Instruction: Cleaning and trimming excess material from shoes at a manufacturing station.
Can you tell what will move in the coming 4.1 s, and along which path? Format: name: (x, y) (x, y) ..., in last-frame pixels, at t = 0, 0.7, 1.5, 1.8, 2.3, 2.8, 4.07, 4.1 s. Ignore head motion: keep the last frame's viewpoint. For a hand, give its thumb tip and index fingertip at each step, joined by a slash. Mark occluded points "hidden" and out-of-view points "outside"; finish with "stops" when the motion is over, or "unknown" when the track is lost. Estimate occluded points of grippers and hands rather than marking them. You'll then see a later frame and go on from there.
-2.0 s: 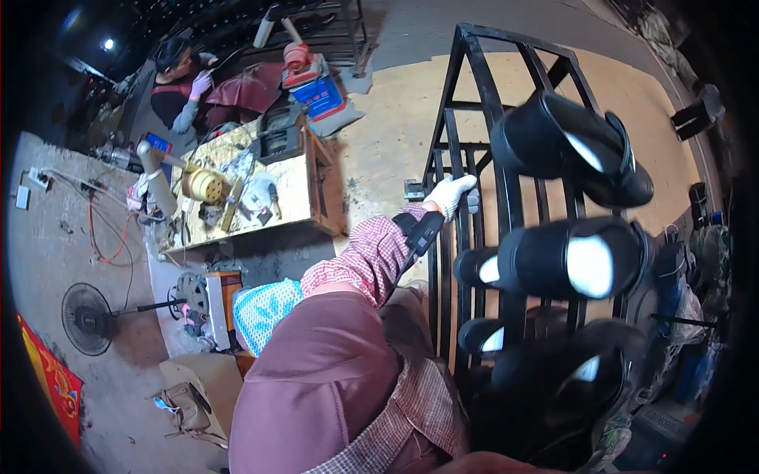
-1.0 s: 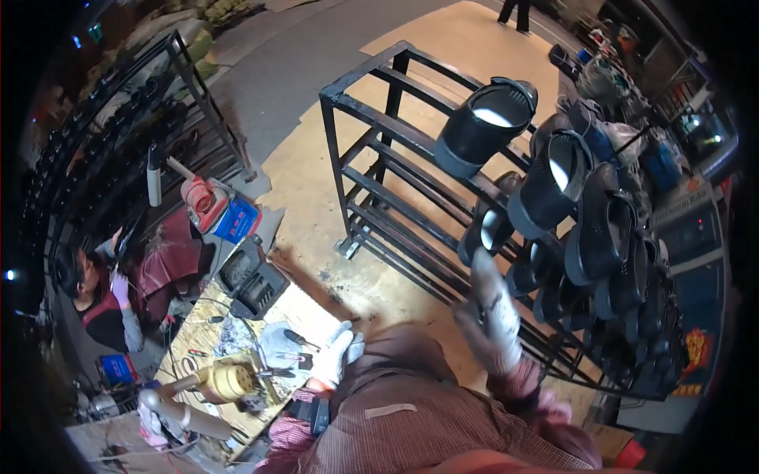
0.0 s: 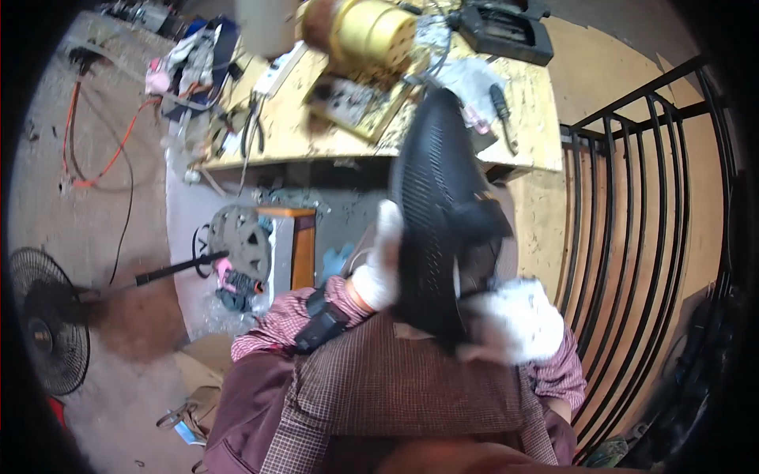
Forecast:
black leather loafer: (441, 219) (293, 106) (303, 119) (314, 157) (300, 113) (283, 103) (254, 119) (256, 126)
left hand: (381, 202)/(464, 218) (241, 106)/(282, 91) (253, 131)/(292, 118) (285, 158)/(335, 145) (289, 121)/(309, 105) (233, 117)/(269, 92) (241, 123)/(259, 99) (247, 123)/(262, 101)
right hand: (463, 354)/(467, 322) (450, 266)/(453, 234) (439, 257)/(438, 227) (445, 257)/(446, 229) (459, 257)/(459, 228) (460, 248)/(459, 219) (463, 253)/(465, 225) (463, 253)/(464, 225)

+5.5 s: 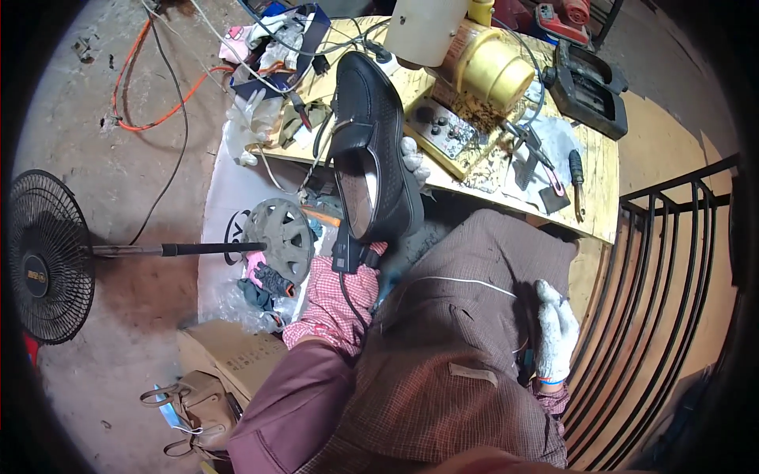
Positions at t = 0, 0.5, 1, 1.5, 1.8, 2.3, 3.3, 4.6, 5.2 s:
black leather loafer: (371, 148) (398, 137) (387, 114) (461, 233) (424, 231) (393, 231) (449, 211) (421, 247) (435, 249)
metal gas torch with blue hose: (525, 145) (525, 145) (525, 145) (525, 145) (525, 145) (525, 145) (524, 141) (556, 271) (507, 278)
left hand: (366, 147)/(396, 137) (344, 143)/(386, 132) (340, 107)/(376, 103) (415, 216)/(460, 225) (375, 223)/(437, 235) (395, 238)/(439, 239) (429, 317)/(445, 278) (425, 283)/(436, 275) (474, 306)/(459, 296)
right hand: (546, 305)/(541, 289) (537, 300)/(531, 285) (537, 299)/(532, 285) (578, 212)/(593, 179) (548, 300)/(543, 271) (439, 376)/(420, 347) (518, 162)/(516, 154) (549, 286)/(535, 263) (493, 302)/(495, 283)

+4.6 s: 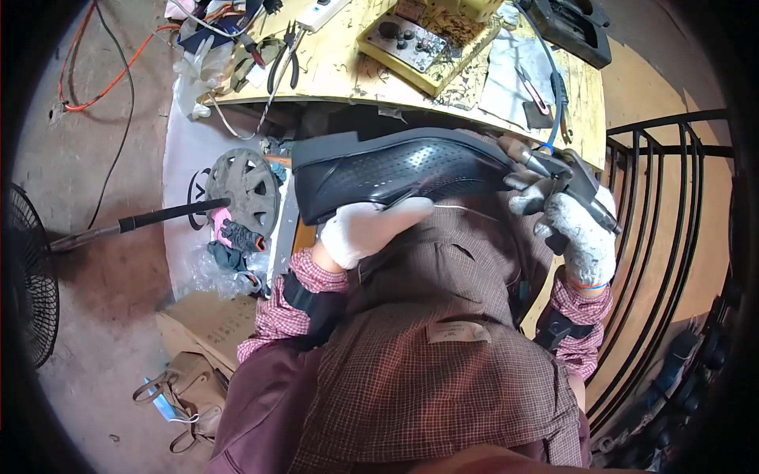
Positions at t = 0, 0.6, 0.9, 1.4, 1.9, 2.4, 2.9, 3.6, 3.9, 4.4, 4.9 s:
black leather loafer: (397, 172) (414, 173) (410, 169) (372, 145) (400, 142) (447, 169) (454, 174) (379, 123) (409, 142) (459, 167) (453, 164)
metal gas torch with blue hose: (563, 180) (507, 189) (524, 189) (547, 190) (505, 63) stops
small black brush: (561, 104) (561, 104) (561, 104) (561, 104) (561, 104) (561, 104) (561, 104) (561, 104) (562, 99) (509, 123) (493, 157)
left hand: (406, 212)/(418, 202) (464, 234)/(445, 226) (453, 228)/(445, 215) (357, 177)/(365, 164) (357, 154)/(380, 138) (386, 179)/(419, 175) (417, 224)/(433, 204) (313, 142)/(362, 129) (336, 146)/(395, 140) (413, 158)/(449, 159) (423, 177)/(444, 172)
right hand: (555, 201)/(533, 178) (491, 221)/(491, 199) (511, 227)/(510, 208) (535, 203)/(531, 191) (502, 87)/(524, 65) (548, 82)/(528, 55) (538, 165)/(534, 114) (538, 172)/(540, 150) (563, 118)/(577, 96) (517, 156)/(530, 145) (506, 189)/(518, 160)

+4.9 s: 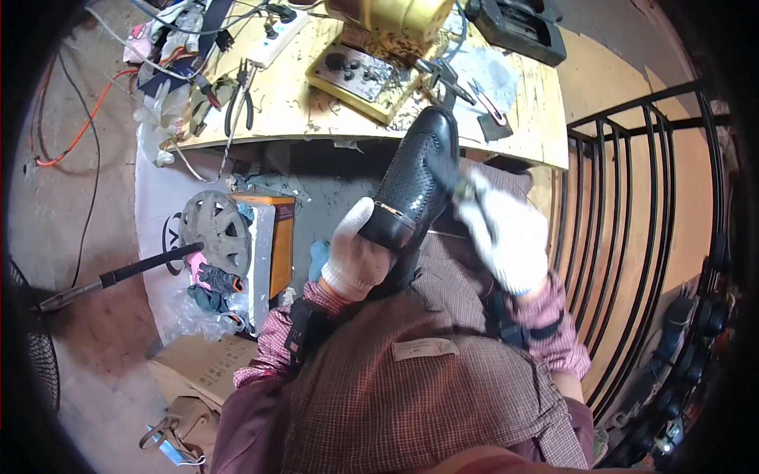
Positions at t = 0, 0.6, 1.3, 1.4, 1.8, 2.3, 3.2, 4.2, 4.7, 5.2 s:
black leather loafer: (412, 192) (351, 141) (349, 136) (389, 166) (720, 165) hidden hidden hidden hidden hidden
black leather loafer: hidden hidden hidden hidden hidden hidden (389, 201) (235, 65) (301, 78) (280, 8)
small black brush: (451, 180) (522, 98) (519, 106) stops
left hand: (382, 211)/(403, 202) (288, 153)/(332, 129) (305, 196)/(309, 204) (314, 185)/(348, 158) (525, 142)/(610, 178) (430, 130)/(493, 121) (411, 199)/(368, 144) (209, 90)/(248, 61) (319, 104)/(360, 92) (283, 57)/(331, 39)
right hand: (467, 210)/(477, 179) (524, 114)/(534, 104) (441, 247)/(449, 183) (424, 279)/(419, 189) (696, 253)/(683, 186) unknown

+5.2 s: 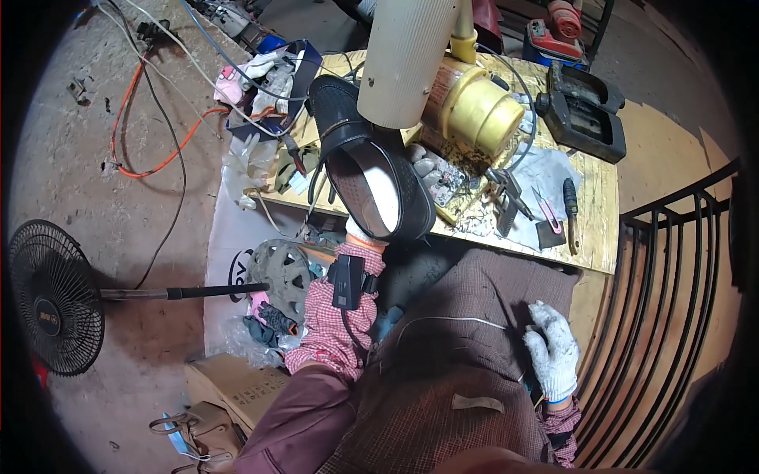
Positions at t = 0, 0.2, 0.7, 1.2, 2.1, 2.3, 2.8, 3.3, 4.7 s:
black leather loafer: (368, 160) (365, 161) (413, 285) (405, 269) (398, 272) (402, 279) (408, 287) (426, 336) (381, 285)
metal gas torch with blue hose: (510, 197) (510, 197) (510, 197) (510, 197) (525, 248) (513, 312) (513, 320) (502, 327) (510, 236)
left hand: (368, 155)/(410, 146) (359, 154)/(397, 141) (393, 291)/(423, 290) (394, 184)/(417, 184) (434, 281)/(424, 264) (443, 300)/(426, 293) (450, 303)/(440, 288) (406, 253)/(412, 226) (352, 261)/(380, 245)
right hand: (532, 334)/(536, 310) (521, 323)/(526, 295) (428, 304)/(464, 222) (505, 242)/(529, 194) (514, 261)/(499, 254) (491, 328)/(490, 313) (488, 340)/(493, 311) (474, 340)/(484, 334) (502, 245)/(506, 233)

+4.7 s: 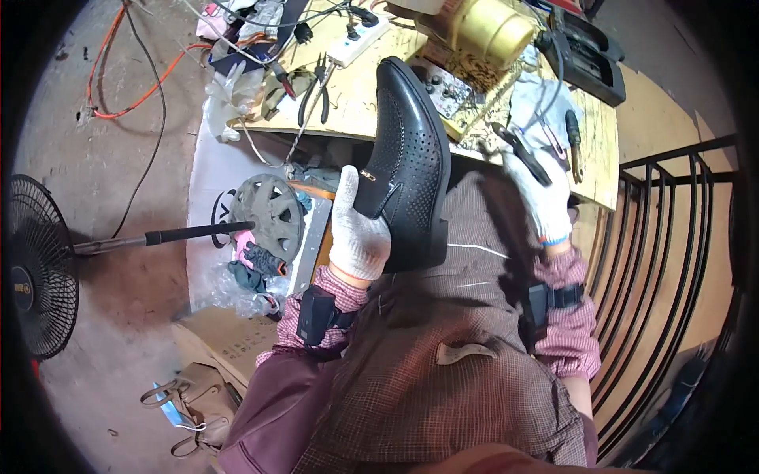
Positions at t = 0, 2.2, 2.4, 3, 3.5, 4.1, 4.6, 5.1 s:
black leather loafer: (406, 166) (495, 168) (545, 164) (535, 186) (525, 166) (489, 186) (487, 190) (506, 190)
metal gas torch with blue hose: (522, 153) hidden hidden (529, 99) stops
small dark square pad: hidden hidden hidden hidden hidden hidden (551, 202) (488, 230)
left hand: (354, 171)/(383, 157) (467, 201)/(500, 186) (524, 228)/(548, 180) (435, 143)/(532, 165) (426, 143)/(518, 162) (402, 167)/(489, 176) (430, 179)/(503, 187) (433, 170)/(518, 187)
right hand: (512, 164)/(515, 153) (473, 295)/(467, 272) (486, 288)/(488, 275) (520, 360)/(503, 317) (580, 221)/(590, 192) (559, 180)/(555, 145) (531, 205)/(538, 166) (515, 243)/(502, 208)

